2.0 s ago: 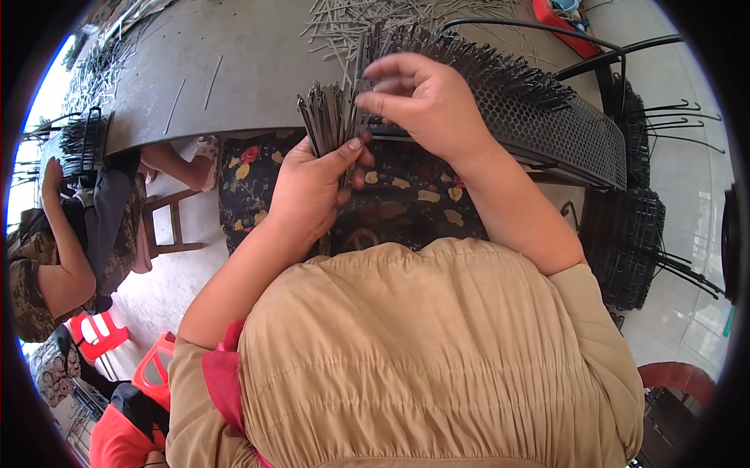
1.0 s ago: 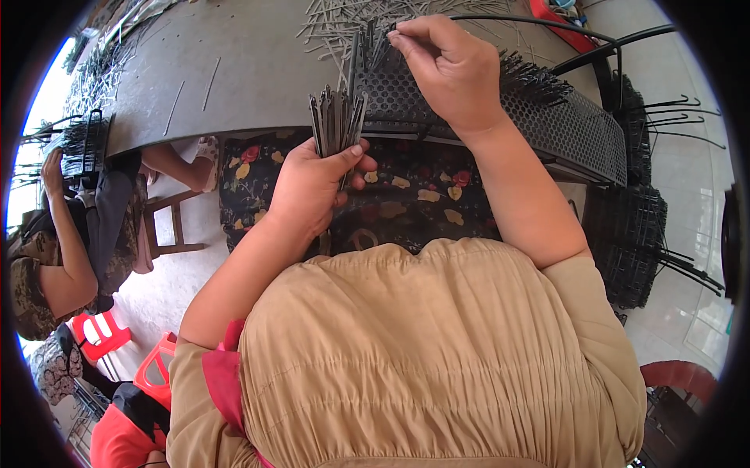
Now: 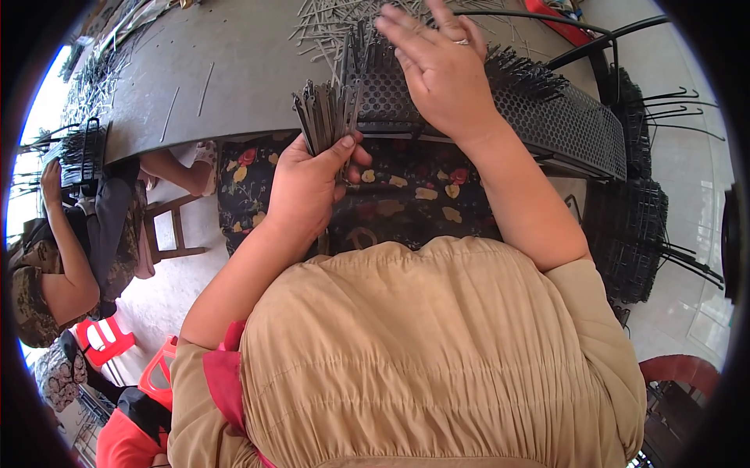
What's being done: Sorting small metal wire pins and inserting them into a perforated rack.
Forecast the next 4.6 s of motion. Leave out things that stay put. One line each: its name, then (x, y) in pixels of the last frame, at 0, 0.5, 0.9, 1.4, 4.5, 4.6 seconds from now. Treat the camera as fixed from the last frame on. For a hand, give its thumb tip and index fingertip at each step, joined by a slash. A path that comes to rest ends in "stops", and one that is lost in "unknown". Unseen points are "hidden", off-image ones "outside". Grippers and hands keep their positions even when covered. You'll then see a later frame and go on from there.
bundle of metal wire pins: (325, 118) (326, 119) (340, 120) stops
few metal wire pins: hidden (361, 118) (375, 130) (391, 118) hidden hidden
left hand: (348, 139)/(351, 136) (356, 138)/(360, 136) (370, 144)/(376, 139) (370, 148)/(371, 141) (364, 145)/(365, 147) (365, 144)/(368, 147)
right hand: (394, 40)/(381, 22) (374, 95)/(373, 77) (373, 111)/(360, 89) (390, 97)/(387, 80) (406, 45)/(396, 23) (407, 43)/(397, 22)

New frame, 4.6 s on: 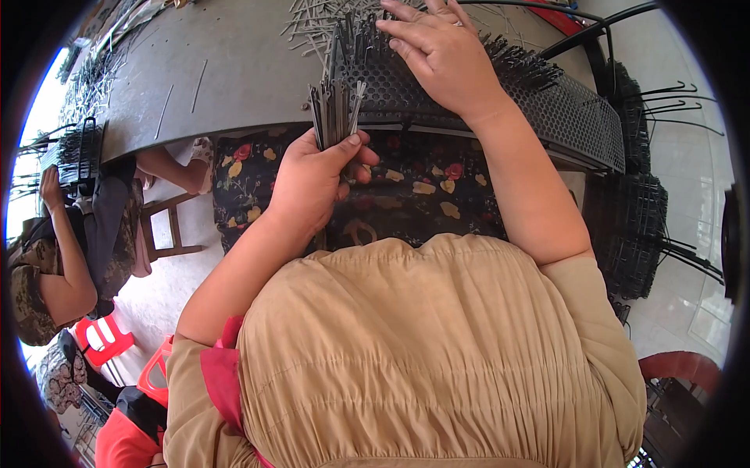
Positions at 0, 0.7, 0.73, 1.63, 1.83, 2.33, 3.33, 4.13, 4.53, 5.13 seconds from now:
bundle of metal wire pins: (334, 115) (350, 108) (349, 108) (355, 106) (357, 106) (353, 111) stops
metal wire pin: hidden (390, 108) (390, 108) (398, 109) (401, 109) (443, 51) (444, 57) (442, 47) (414, 32) (403, 35)
left hand: (357, 135)/(361, 138) (383, 128)/(390, 130) (382, 128)/(389, 129) (385, 131)/(383, 131) (385, 131)/(384, 132) (378, 133)/(377, 137) (376, 137)/(376, 138) stops
right hand: (399, 32)/(389, 12) (391, 102)/(382, 88) (392, 101)/(383, 86) (403, 98)/(404, 90) (407, 91)/(408, 81) (482, 40)/(487, 35) (473, 55)/(471, 48) (470, 41)/(467, 35) (430, 31)/(430, 21) (422, 36)/(416, 21)

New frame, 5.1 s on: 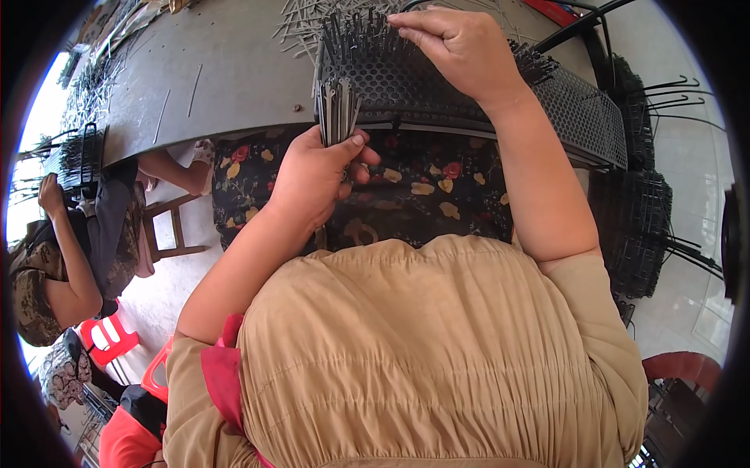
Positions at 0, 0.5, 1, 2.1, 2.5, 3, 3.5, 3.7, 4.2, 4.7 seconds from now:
bundle of metal wire pins: (337, 113) (342, 110) (343, 108) (365, 105) (371, 99) (349, 83) (380, 101) (379, 104) (383, 110) (352, 96)
left hand: (362, 136)/(364, 137) (363, 134)/(365, 138) (367, 132)/(367, 137) (405, 126)/(401, 107) (414, 128)/(410, 112) (391, 111)/(383, 105) (414, 137)/(406, 136) (412, 140)/(406, 136) (408, 151)/(405, 145) (403, 131)/(400, 125)
right hand: (407, 32)/(400, 18) (471, 7)/outside (582, 21)/outside (507, 78)/(427, 15) (507, 82)/(412, 16) (500, 48)/(499, 114) (478, 69)/(490, 143) (474, 71)/(489, 146) (475, 85)/(487, 157) (508, 64)/(508, 141)

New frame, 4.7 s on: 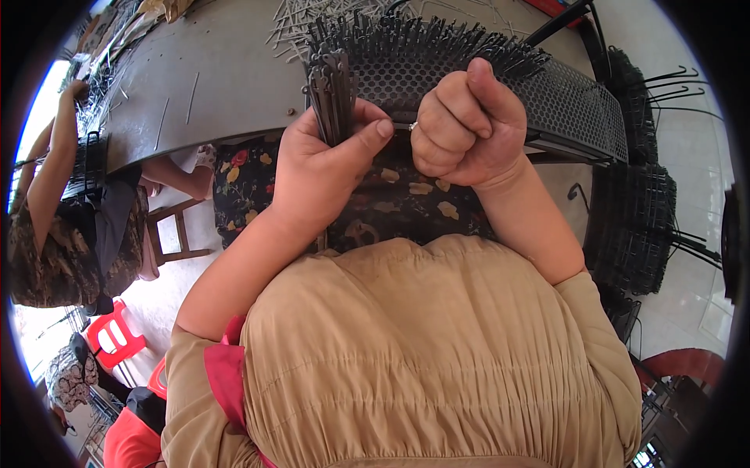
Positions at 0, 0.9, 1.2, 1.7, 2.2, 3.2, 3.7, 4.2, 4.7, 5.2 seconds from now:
bundle of metal wire pins: (333, 98) (353, 98) (351, 102) (344, 112) (341, 118) (342, 116) (344, 117) (344, 113) (346, 112) (342, 108)
metal wire pin: hidden hidden (397, 105) (434, 50) (411, 31) (399, 46) hidden hidden hidden hidden
metal wire pin: hidden hidden (389, 93) (380, 104) (375, 110) (375, 108) (378, 109) (379, 106) (390, 106) (381, 100)
left hand: (385, 129)/(382, 124) (381, 123)/(381, 123) (377, 124)/(380, 123) (367, 133)/(369, 131) (364, 138)/(366, 137) (365, 136)/(366, 133) (368, 137)/(367, 136) (368, 136)/(369, 134) (371, 133)/(371, 130) (366, 128)/(365, 127)
right hand: (481, 52)/(489, 132) (450, 66)/(456, 108) (403, 81)/(400, 70) (440, 38)/(446, 28) (422, 8)/(439, 1) (408, 35)/(415, 32) (400, 70)/(394, 45) (396, 80)/(396, 65) (388, 104)/(387, 92) (416, 261)/(396, 238)

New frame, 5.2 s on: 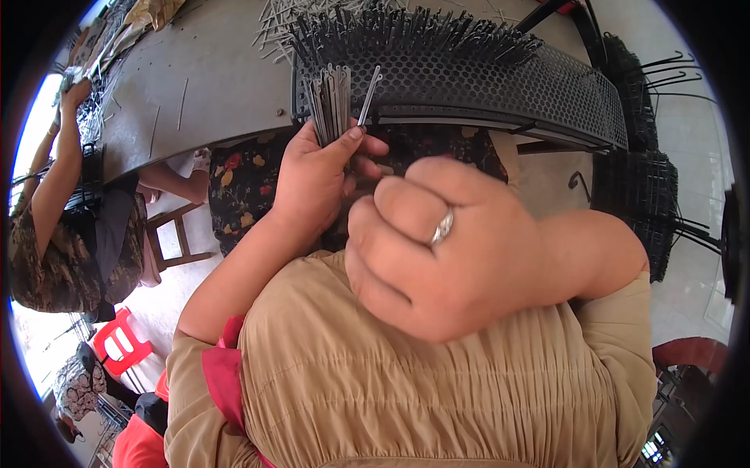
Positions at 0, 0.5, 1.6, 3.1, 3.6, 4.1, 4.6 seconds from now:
metal wire pin: (369, 96) (368, 95) (376, 97) (386, 90) (429, 22) (422, 23) (410, 35)
right hand: (408, 262)/(385, 239) (407, 267)/(382, 248) (374, 102)/(376, 93) (402, 68)/(403, 52) (438, 16)/(453, 1) (429, 16)/(439, 1) (423, 24)/(422, 18)

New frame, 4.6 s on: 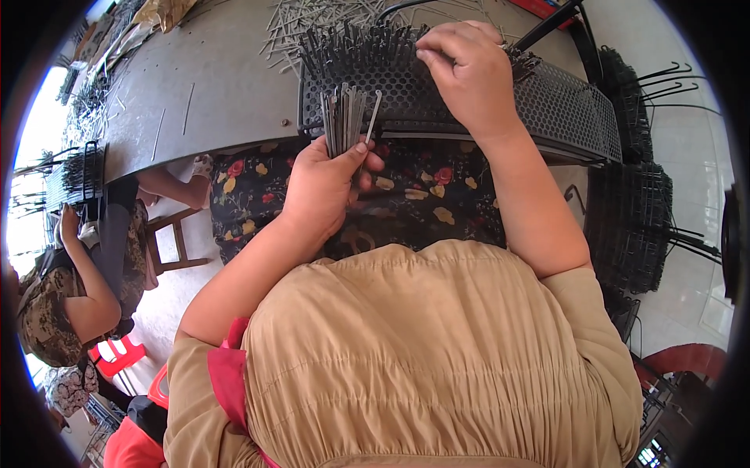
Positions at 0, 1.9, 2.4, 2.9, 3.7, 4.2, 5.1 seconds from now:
metal wire pin: hidden (473, 49) (452, 60) (441, 51) hidden hidden hidden
left hand: (364, 142)/(367, 144) (376, 143)/(382, 146) (377, 147)/(382, 148) (376, 145)/(381, 148) (370, 144)/(375, 144) (366, 142)/(371, 142) (374, 143)/(380, 147)
right hand: (429, 43)/(428, 38) (490, 42)/(505, 33) (473, 47)/(485, 33) (455, 46)/(450, 36) (443, 45)/(443, 43) (445, 48)/(448, 42) (468, 54)/(465, 45)

